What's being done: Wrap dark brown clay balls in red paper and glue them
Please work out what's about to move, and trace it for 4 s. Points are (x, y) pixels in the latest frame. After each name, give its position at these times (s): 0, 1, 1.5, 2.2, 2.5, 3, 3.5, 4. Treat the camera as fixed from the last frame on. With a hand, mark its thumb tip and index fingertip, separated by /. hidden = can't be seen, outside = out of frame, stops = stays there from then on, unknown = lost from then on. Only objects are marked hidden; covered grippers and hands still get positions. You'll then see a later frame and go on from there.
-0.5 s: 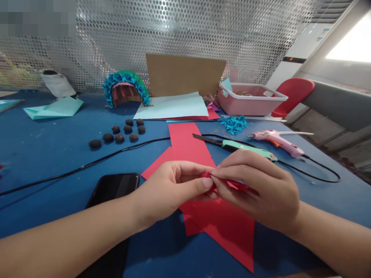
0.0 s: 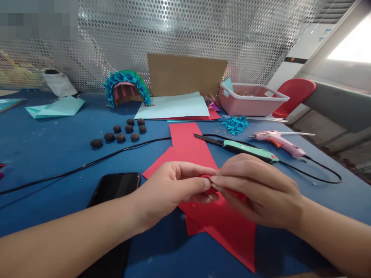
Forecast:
red paper-wrapped clay ball: (210, 182) (206, 167) (209, 163) (211, 170) (209, 171) (211, 172) (207, 165) (207, 164)
left hand: (217, 183)/(224, 173) (210, 171)/(209, 155) (206, 157)/(207, 155) (221, 182)/(215, 165) (220, 182)/(212, 167) (214, 172)/(208, 170) (215, 176)/(206, 162) (209, 166)/(205, 161)
right hand: (224, 187)/(211, 188) (212, 171)/(213, 164) (221, 172)/(218, 166) (219, 170)/(222, 169) (217, 171)/(220, 166) (210, 173)/(215, 175) (216, 164)/(218, 165) (214, 165)/(214, 169)

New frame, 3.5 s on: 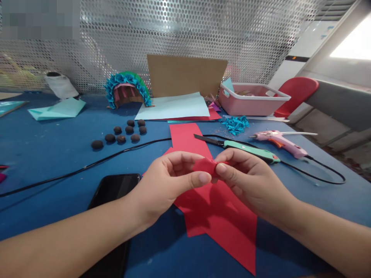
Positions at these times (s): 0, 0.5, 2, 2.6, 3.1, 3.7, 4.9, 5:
red paper-wrapped clay ball: (206, 168) (206, 166) (209, 169) (210, 174) (211, 180) (213, 174) (205, 167) (204, 161)
left hand: (214, 179)/(205, 164) (208, 169)/(204, 163) (207, 163)/(211, 164) (210, 169)/(203, 166) (216, 177)/(203, 168) (216, 175)/(207, 165) (213, 175)/(205, 159) (209, 168)/(201, 155)
right hand: (215, 167)/(217, 168) (214, 168)/(213, 172) (223, 174)/(211, 178) (206, 185)/(203, 169) (206, 195)/(205, 171) (216, 178)/(212, 174) (218, 167)/(217, 168) (237, 138)/(233, 136)

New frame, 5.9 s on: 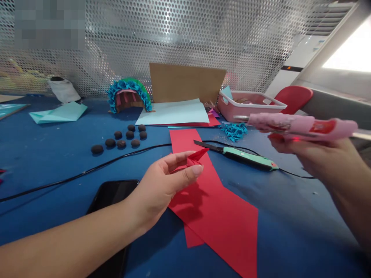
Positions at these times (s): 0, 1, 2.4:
red paper-wrapped clay ball: (195, 159) (199, 166) (196, 164)
pink hot glue gun: (276, 157) (252, 192) (257, 188)
left hand: (206, 166)/(198, 156) (209, 178)/(204, 161) (207, 176)/(200, 158)

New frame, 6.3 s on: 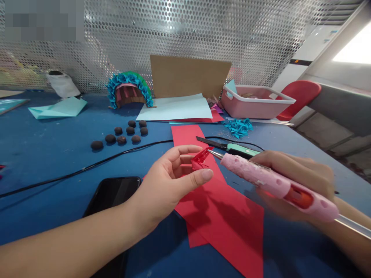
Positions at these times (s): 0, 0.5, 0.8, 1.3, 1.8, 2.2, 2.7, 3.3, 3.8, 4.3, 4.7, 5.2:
red paper-wrapped clay ball: (199, 161) (199, 160) (201, 157) (201, 159) (202, 159) (201, 161) (203, 163) (201, 160) (201, 158) (199, 158) (204, 160) (222, 183)
pink hot glue gun: (277, 185) (273, 184) (271, 185) (267, 184) (265, 186) (263, 184) (264, 188) (265, 186) (265, 186) (276, 135) (267, 147) (276, 144)
left hand: (215, 169)/(203, 154) (213, 167)/(203, 154) (212, 166)/(208, 156) (214, 170)/(205, 155) (213, 170)/(204, 154) (212, 172)/(202, 154) (214, 176)/(204, 155) (214, 170)/(202, 150) (212, 169)/(201, 151) (211, 167)/(199, 151) (214, 172)/(204, 156) (235, 200)/(226, 176)
right hand: (262, 173)/(253, 171) (264, 174)/(251, 169) (260, 173)/(253, 171) (258, 177)/(247, 172) (258, 178)/(253, 176) (255, 179)/(245, 176) (254, 180)/(254, 180) (256, 180)/(254, 179) (257, 179)/(253, 180) (275, 144)/(275, 134) (282, 148)/(266, 142) (244, 172)/(237, 177)

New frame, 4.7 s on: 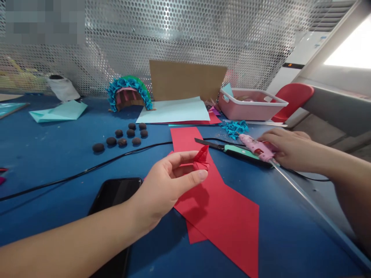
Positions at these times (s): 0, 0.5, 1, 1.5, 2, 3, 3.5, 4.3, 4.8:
red paper-wrapped clay ball: (201, 160) (217, 179) (214, 180) (215, 177) (216, 174) (218, 180) (218, 182) (216, 182) (216, 187)
pink hot glue gun: (259, 148) (263, 139) stops
left hand: (209, 170)/(201, 157) (227, 192)/(220, 174) (226, 194)/(218, 172) (225, 190)/(218, 164) (224, 183)/(216, 167) (227, 195)/(219, 177) (226, 191)/(226, 184) (226, 187)/(220, 184) (228, 192)/(223, 187)
right hand: (272, 149)/(259, 143) (235, 169)/(229, 174) (231, 181)/(222, 183) (235, 182)/(227, 183) (238, 175)/(232, 175) (227, 182)/(222, 177) (230, 181)/(226, 182) (232, 182)/(228, 187) (233, 189)/(232, 194)

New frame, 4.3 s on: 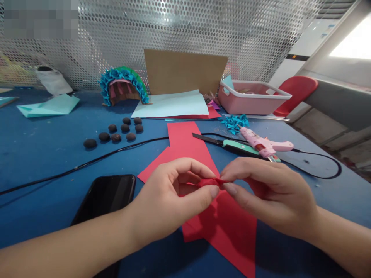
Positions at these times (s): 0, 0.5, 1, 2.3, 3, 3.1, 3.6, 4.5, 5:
red paper-wrapped clay ball: (210, 184) (211, 188) (212, 200) (205, 177) (200, 169) (198, 166) (214, 180) (210, 175) (199, 169)
left hand: (222, 189)/(215, 185) (224, 195)/(219, 188) (226, 209)/(220, 199) (207, 172)/(213, 164) (208, 173)/(197, 151) (206, 170)/(196, 156) (225, 189)/(210, 175) (224, 182)/(221, 167) (212, 167)/(206, 167)
right hand: (229, 183)/(225, 190) (230, 191)/(228, 198) (237, 196)/(232, 206) (247, 105)/(248, 109) (296, 20)/(260, 56) (267, 30)/(250, 51) (220, 183)/(209, 177) (217, 176)/(208, 172) (241, 163)/(232, 162)

